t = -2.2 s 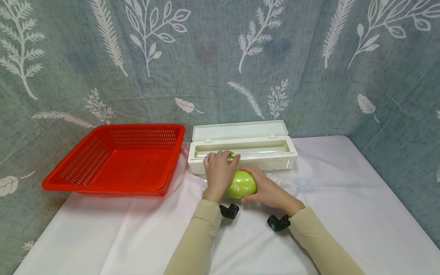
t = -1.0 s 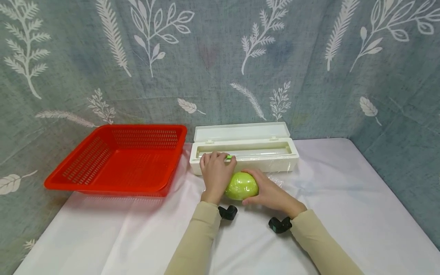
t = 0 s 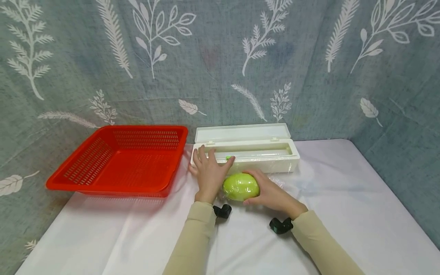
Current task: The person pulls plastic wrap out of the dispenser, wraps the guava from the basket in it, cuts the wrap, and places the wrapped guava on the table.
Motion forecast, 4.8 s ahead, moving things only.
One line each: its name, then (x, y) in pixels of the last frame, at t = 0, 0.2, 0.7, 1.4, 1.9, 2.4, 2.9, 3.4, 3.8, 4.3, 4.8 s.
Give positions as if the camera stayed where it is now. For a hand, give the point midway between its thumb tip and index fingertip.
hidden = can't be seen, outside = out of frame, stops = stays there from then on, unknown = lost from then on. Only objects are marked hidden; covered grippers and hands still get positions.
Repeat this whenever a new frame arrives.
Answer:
small green cutter slider: (228, 158) (227, 158) (222, 159) (220, 158) (220, 158) (218, 158) (215, 159) (214, 158) stops
left hand: (216, 153) (215, 153) (213, 156) (213, 156) (213, 155) (212, 156) (209, 155) (208, 156) (205, 153) stops

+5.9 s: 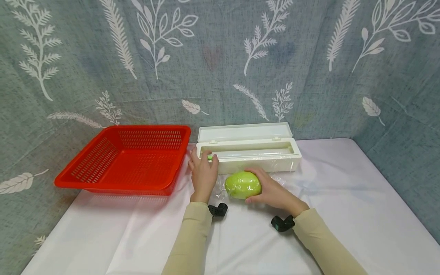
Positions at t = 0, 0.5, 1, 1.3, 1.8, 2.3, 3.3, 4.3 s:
small green cutter slider: (210, 157) (209, 158) (209, 157) (209, 157) (206, 157) (204, 158) (198, 158) (198, 158)
left hand: (205, 154) (200, 151) (196, 150) (196, 151) (196, 151) (194, 151) (190, 151) (230, 167)

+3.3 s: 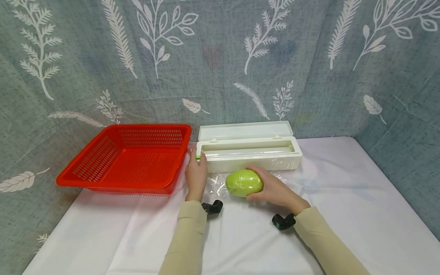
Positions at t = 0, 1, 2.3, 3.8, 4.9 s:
green guava: (244, 183) (246, 182) (250, 179) (255, 183) (260, 184)
clear plastic wrap sheet: (247, 178) (246, 180) (246, 180) (250, 183) (262, 184)
left hand: (191, 150) (231, 166) (226, 171) (227, 172) (256, 183)
right hand: (238, 182) (240, 179) (244, 176) (250, 176) (251, 180)

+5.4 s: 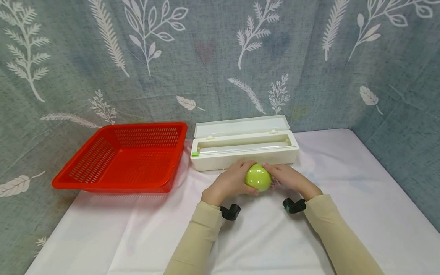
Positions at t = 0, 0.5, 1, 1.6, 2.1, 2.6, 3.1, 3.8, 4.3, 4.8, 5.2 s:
clear plastic wrap sheet: (260, 178) (263, 176) (254, 176) stops
left hand: (249, 178) (249, 176) (247, 178) (240, 176) (237, 178) stops
right hand: (255, 169) (258, 159) (244, 176) (250, 174) (251, 171) (254, 171) (255, 170) (253, 169) (254, 166) (246, 175) (249, 173)

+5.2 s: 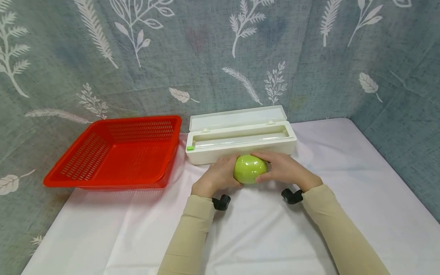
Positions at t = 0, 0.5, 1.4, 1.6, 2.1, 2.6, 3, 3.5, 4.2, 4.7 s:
left hand: (233, 173) (231, 174) (224, 176) (225, 176) (226, 177) (227, 172) (231, 169) (244, 168) (240, 167) (239, 165)
right hand: (245, 167) (244, 166) (244, 157) (242, 167) (245, 168) (245, 165) (246, 164) (249, 168) (258, 172) (258, 167)

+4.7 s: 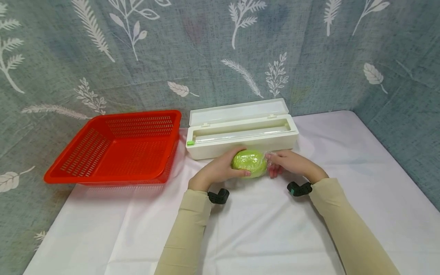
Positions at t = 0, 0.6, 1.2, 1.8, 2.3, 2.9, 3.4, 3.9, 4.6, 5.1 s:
clear plastic wrap sheet: (253, 163) (253, 161) (247, 161) (247, 162) (247, 163) (248, 163) (248, 162) (247, 162) (248, 163) (242, 164)
left hand: (240, 161) (240, 160) (237, 159) (236, 160) (235, 162) (236, 162) (235, 161) (235, 161) (235, 161) (215, 158)
right hand: (259, 162) (266, 155) (251, 157) (257, 159) (257, 165) (256, 159) (256, 156) (254, 159) stops

